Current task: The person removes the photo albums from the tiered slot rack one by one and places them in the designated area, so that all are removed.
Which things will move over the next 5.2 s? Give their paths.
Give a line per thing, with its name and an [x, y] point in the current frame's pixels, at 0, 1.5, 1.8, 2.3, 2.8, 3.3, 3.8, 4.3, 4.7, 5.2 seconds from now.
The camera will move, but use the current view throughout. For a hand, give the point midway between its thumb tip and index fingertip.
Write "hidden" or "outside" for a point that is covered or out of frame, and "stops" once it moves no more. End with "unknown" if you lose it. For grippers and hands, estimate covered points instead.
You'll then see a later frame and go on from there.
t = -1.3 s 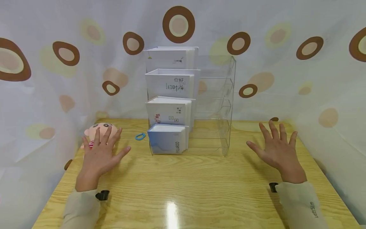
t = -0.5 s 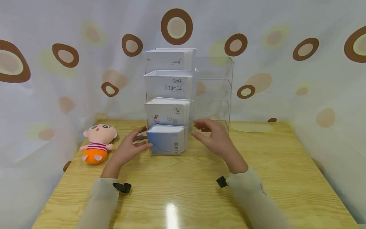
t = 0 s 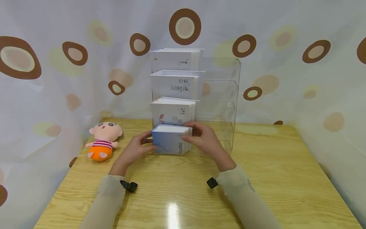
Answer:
blue and white Polaroid photo album: [171, 141] [173, 138] [173, 137] [175, 135] [179, 135] [181, 148] [177, 162] [174, 170] [170, 176] [164, 181]
right hand: [187, 132] [188, 129] [188, 127] [191, 125] [196, 126] [197, 136] [193, 146] [189, 152] [185, 156] [180, 161]

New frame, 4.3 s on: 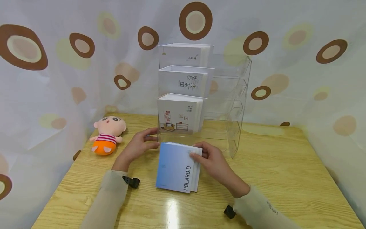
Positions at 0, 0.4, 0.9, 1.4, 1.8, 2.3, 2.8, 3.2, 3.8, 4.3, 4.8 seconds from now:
blue and white Polaroid photo album: [178, 169] [174, 174] [167, 179] stops
right hand: [194, 151] [190, 155] [184, 159] [181, 161] [181, 161] [181, 161] [182, 160] [184, 158] [188, 144] [193, 127] [197, 115]

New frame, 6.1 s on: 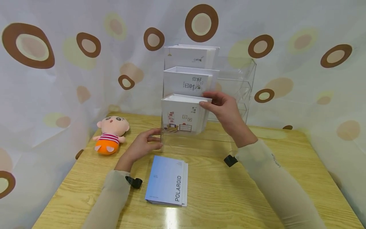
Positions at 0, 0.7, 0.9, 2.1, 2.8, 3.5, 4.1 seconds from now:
white photo album with living room illustration: [185, 115] [184, 115] [185, 115] [187, 111] [198, 113] [206, 125] [210, 146]
right hand: [205, 100] [198, 101] [198, 101] [202, 96] [213, 96] [222, 107] [226, 126]

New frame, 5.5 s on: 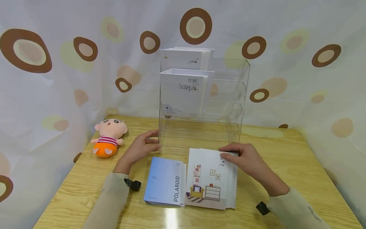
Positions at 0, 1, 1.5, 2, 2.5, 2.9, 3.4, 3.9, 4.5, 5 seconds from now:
white photo album with living room illustration: [211, 179] [205, 183] [203, 185] stops
right hand: [223, 152] [213, 158] [211, 160] [210, 160] [210, 161] [210, 162] [211, 157] [212, 146] [215, 128] [217, 103]

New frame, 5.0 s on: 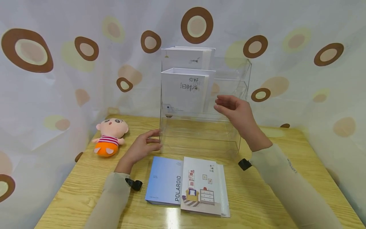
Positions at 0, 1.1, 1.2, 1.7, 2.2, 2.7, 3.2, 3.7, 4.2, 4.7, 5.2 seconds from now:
white photo album with black Chinese lettering: [186, 93] [186, 93] [186, 93] [186, 92] [186, 92] [186, 92] [186, 92] [187, 90] [187, 88] [188, 87] [193, 86]
right hand: [219, 102] [209, 79] [208, 77] [203, 75] [201, 75] [200, 75] [200, 75] [201, 72] [202, 69] [202, 68] [208, 66]

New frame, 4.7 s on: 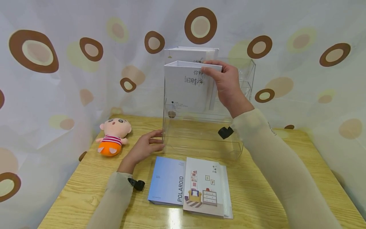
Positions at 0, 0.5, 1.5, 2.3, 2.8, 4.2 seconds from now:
white photo album with black Chinese lettering: [191, 88] [196, 87] [210, 95] [238, 122] [254, 139] [272, 184]
right hand: [206, 69] [211, 67] [228, 73] [257, 102] [272, 121] [291, 162]

